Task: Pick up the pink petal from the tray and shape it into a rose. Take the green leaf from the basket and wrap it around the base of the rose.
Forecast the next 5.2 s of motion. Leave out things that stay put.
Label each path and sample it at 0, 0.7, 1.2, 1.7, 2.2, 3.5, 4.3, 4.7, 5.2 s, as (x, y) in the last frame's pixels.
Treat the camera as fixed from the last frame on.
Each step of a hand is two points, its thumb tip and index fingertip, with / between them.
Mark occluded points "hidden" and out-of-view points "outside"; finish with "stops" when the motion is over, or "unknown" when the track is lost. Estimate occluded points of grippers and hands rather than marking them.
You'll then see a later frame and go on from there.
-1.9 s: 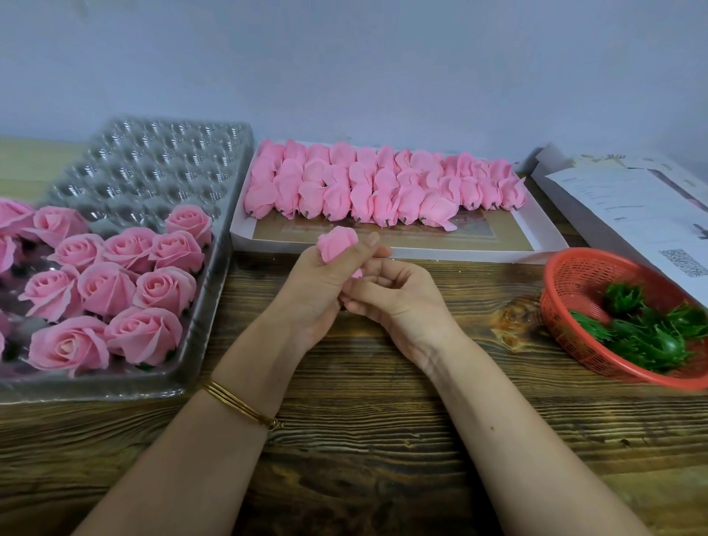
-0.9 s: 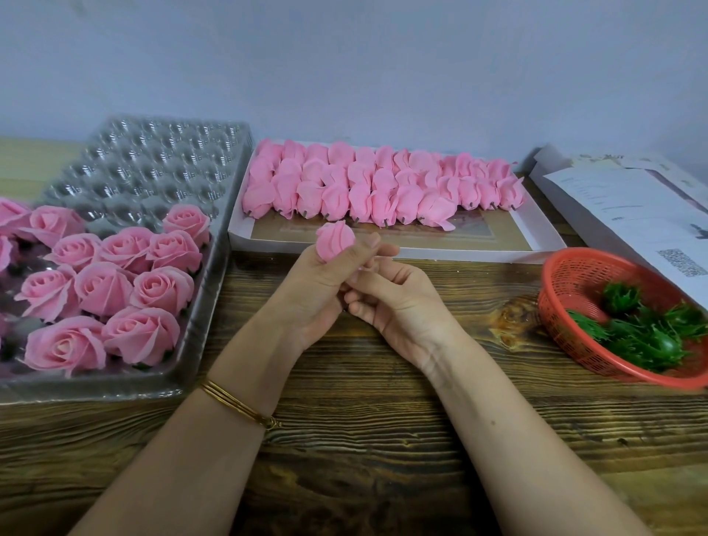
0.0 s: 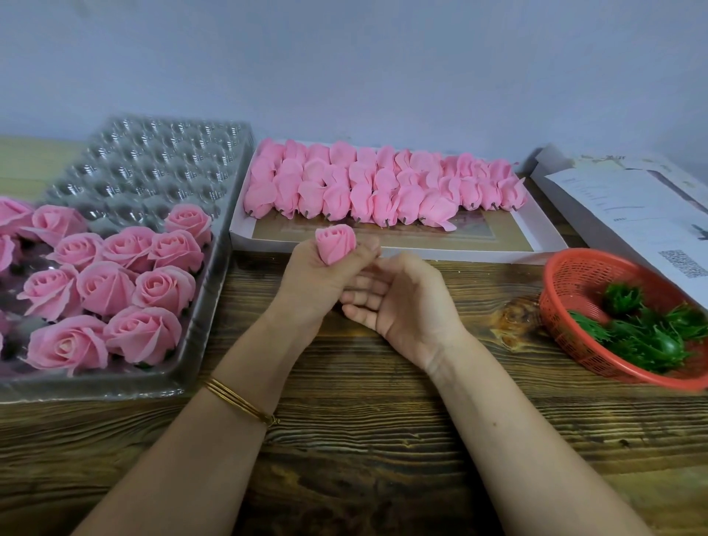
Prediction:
pink rose head: (335, 244) (361, 272) (361, 268) (360, 264) (359, 264) (353, 260) stops
left hand: (379, 244)/(377, 257) (394, 277)/(390, 274) (395, 269)/(392, 275) (391, 262)/(379, 281) (389, 259)/(378, 285) (384, 254)/(371, 281) stops
right hand: (369, 264)/(346, 266) (359, 254)/(340, 263) (363, 246)/(344, 271) (501, 226)/(500, 227) (556, 305)/(544, 293) (554, 291)/(554, 285) (570, 272)/(586, 259) (571, 275)/(591, 259) (575, 285)/(579, 269)

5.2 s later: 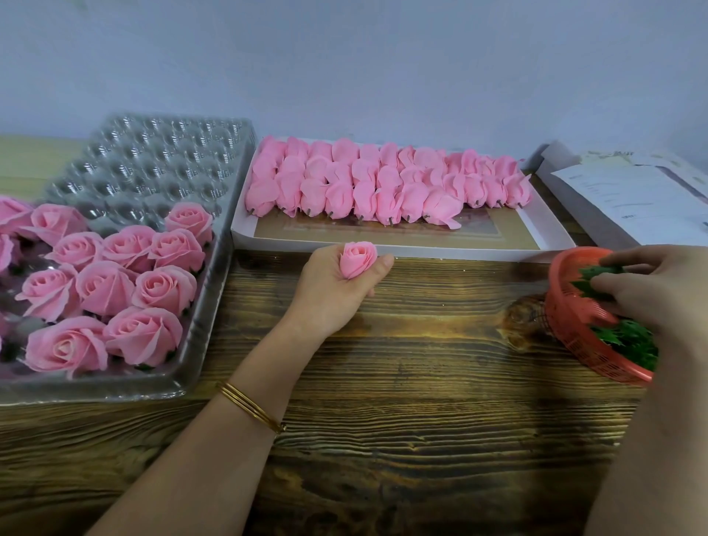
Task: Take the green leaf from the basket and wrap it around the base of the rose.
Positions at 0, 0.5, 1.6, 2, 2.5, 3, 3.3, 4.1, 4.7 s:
pink rose head: (357, 259) (357, 259) (330, 239) (323, 237) (332, 240) (339, 242) (338, 242) (343, 240) (345, 242)
green leafy calyx: (598, 279) hidden (407, 262) (361, 285) (355, 280) (359, 277) stops
green cup-shaped calyx: (592, 288) (576, 293) stops
left hand: (389, 253)/(377, 280) (389, 254)/(375, 281) (367, 229)/(366, 265) (354, 218)/(358, 254) (364, 224)/(370, 250) (374, 227)/(391, 247) (370, 225)/(389, 230) (376, 226)/(397, 217) (379, 230)/(399, 215)
right hand: (583, 284)/(588, 268) (593, 249)/(601, 254) (412, 263)/(401, 253) (368, 293)/(359, 276) (354, 300)/(354, 265) (349, 298)/(360, 262) (350, 295)/(351, 271) (367, 276)/(346, 260) (363, 279)/(353, 260)

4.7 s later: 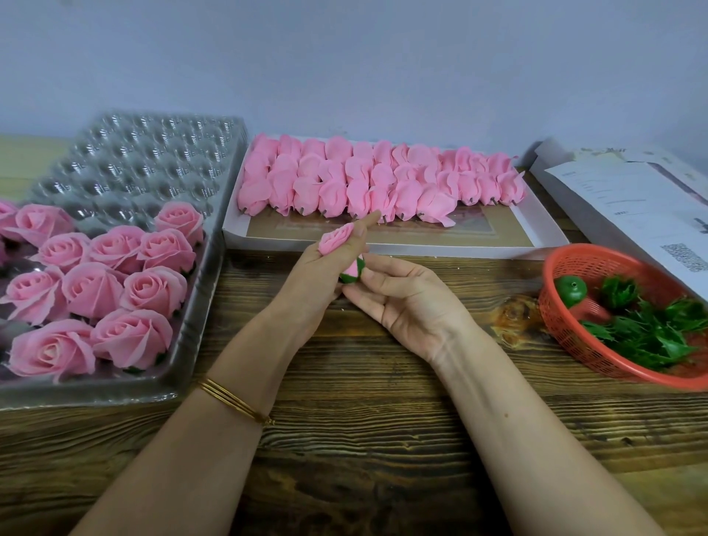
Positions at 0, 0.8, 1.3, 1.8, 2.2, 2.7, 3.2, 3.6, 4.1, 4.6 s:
pink rose head: (337, 241) (338, 244) (334, 239) (334, 239) (336, 241) (344, 247) (352, 236) (343, 247) (340, 252) (355, 256)
green leafy calyx: (353, 272) (357, 270) (356, 266) (358, 265) (359, 270) (362, 276) (369, 264) (366, 259) hidden hidden
left hand: (372, 229)/(392, 213) (366, 232)/(383, 213) (366, 222)/(386, 201) (364, 220)/(386, 207) (367, 230)/(390, 215) (377, 234)/(399, 216) (376, 245)/(382, 241) (398, 272)/(401, 243) (396, 263)/(395, 270) (395, 261)/(387, 277)
right hand: (357, 278)/(347, 259) (350, 288)/(353, 262) (359, 275)/(340, 261) (359, 280)/(344, 263) (358, 279)/(345, 265) (361, 285)/(345, 255) (366, 271)/(354, 251) (355, 284)/(369, 255) (345, 298)/(366, 254) (387, 252)/(386, 234)

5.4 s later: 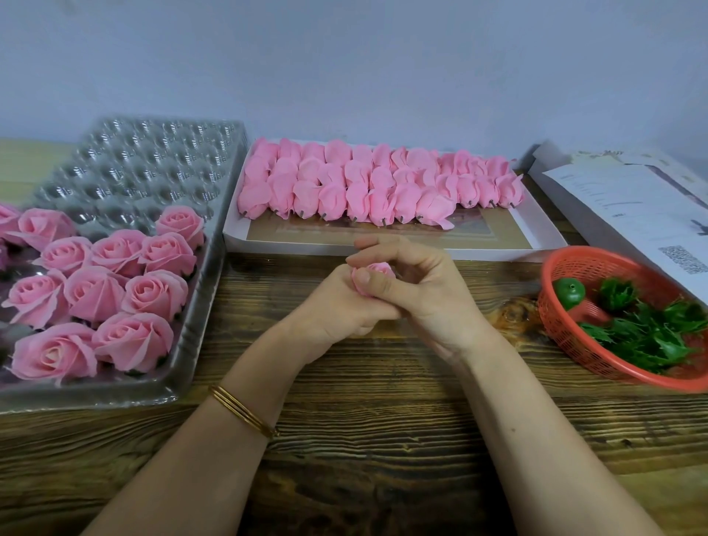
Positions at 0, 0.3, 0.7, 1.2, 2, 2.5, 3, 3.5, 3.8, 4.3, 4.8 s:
pink rose head: (375, 274) (370, 271) (363, 264) (350, 263) (354, 256) (359, 263) (373, 268) (370, 269) (371, 267) (378, 282) (377, 275)
left hand: (396, 314)/(380, 302) (394, 307)/(384, 302) (389, 292)/(390, 292) (388, 277)/(389, 281) (375, 265)/(373, 274) (388, 279)/(387, 271) (382, 264)/(383, 279) (386, 279)/(386, 291) (397, 289)/(392, 283) (404, 310)/(399, 298) (401, 311)/(399, 286)
right hand: (355, 281)/(355, 265) (350, 278)/(345, 252) (351, 273)/(337, 255) (354, 252)/(348, 229) (337, 260)/(329, 242) (372, 244)/(369, 226) (355, 256)/(355, 256) (337, 277)/(348, 248) (353, 289)/(355, 239) (371, 282)/(369, 259) (360, 286)/(353, 263)

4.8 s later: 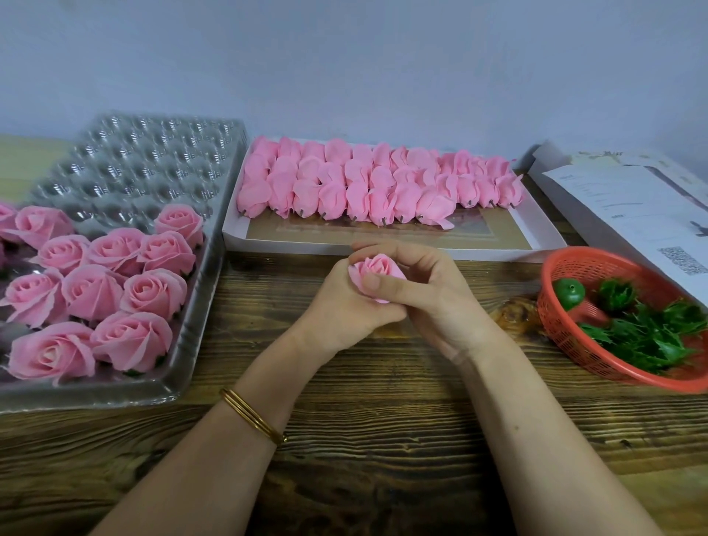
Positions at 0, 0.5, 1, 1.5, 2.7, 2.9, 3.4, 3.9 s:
pink rose head: (377, 275) (380, 283) (370, 274) (345, 250) (345, 249) (346, 250) (350, 244) (353, 245)
left hand: (401, 311)/(399, 286) (405, 317)/(408, 289) (407, 310)/(402, 291) (391, 277)/(381, 272) (389, 263)/(378, 265) (395, 267)/(380, 265) (405, 270)/(377, 249) (379, 234)/(340, 184)
right hand: (360, 286)/(353, 263) (375, 263)/(365, 257) (380, 268)/(354, 247) (386, 287)/(376, 246) (351, 277)/(343, 265) (350, 280)/(343, 268) (352, 272)/(337, 264) (357, 268)/(346, 259)

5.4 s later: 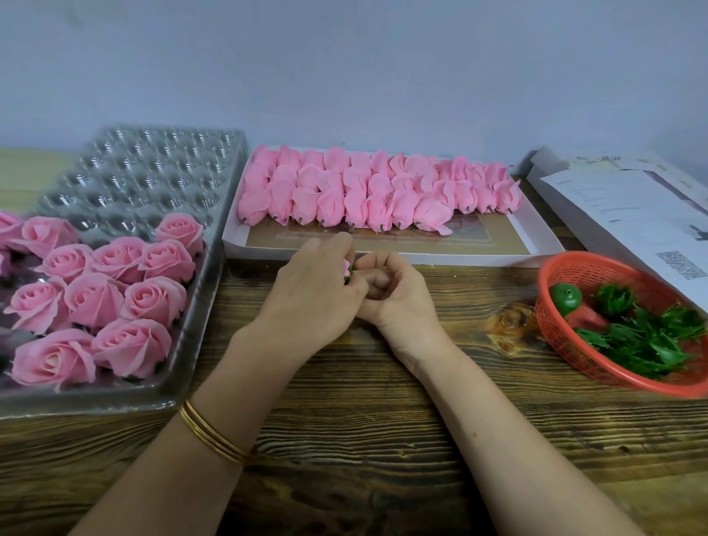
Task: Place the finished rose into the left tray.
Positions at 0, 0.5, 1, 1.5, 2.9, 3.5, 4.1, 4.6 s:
pink rose head: (346, 269) (275, 229) (54, 162) (106, 208) (120, 221) (140, 222) (142, 225) (144, 229)
left hand: (357, 269)/(349, 264) (308, 241)/(296, 236) (59, 198)/(58, 184) (119, 241)/(121, 224) (129, 257)/(138, 240) (134, 249)/(154, 225) (140, 245)/(159, 224) (143, 250)/(150, 229)
right hand: (335, 309)/(355, 271) (328, 313)/(343, 265) (333, 309)/(340, 273) (334, 308)/(341, 273) (341, 303)/(336, 283) stops

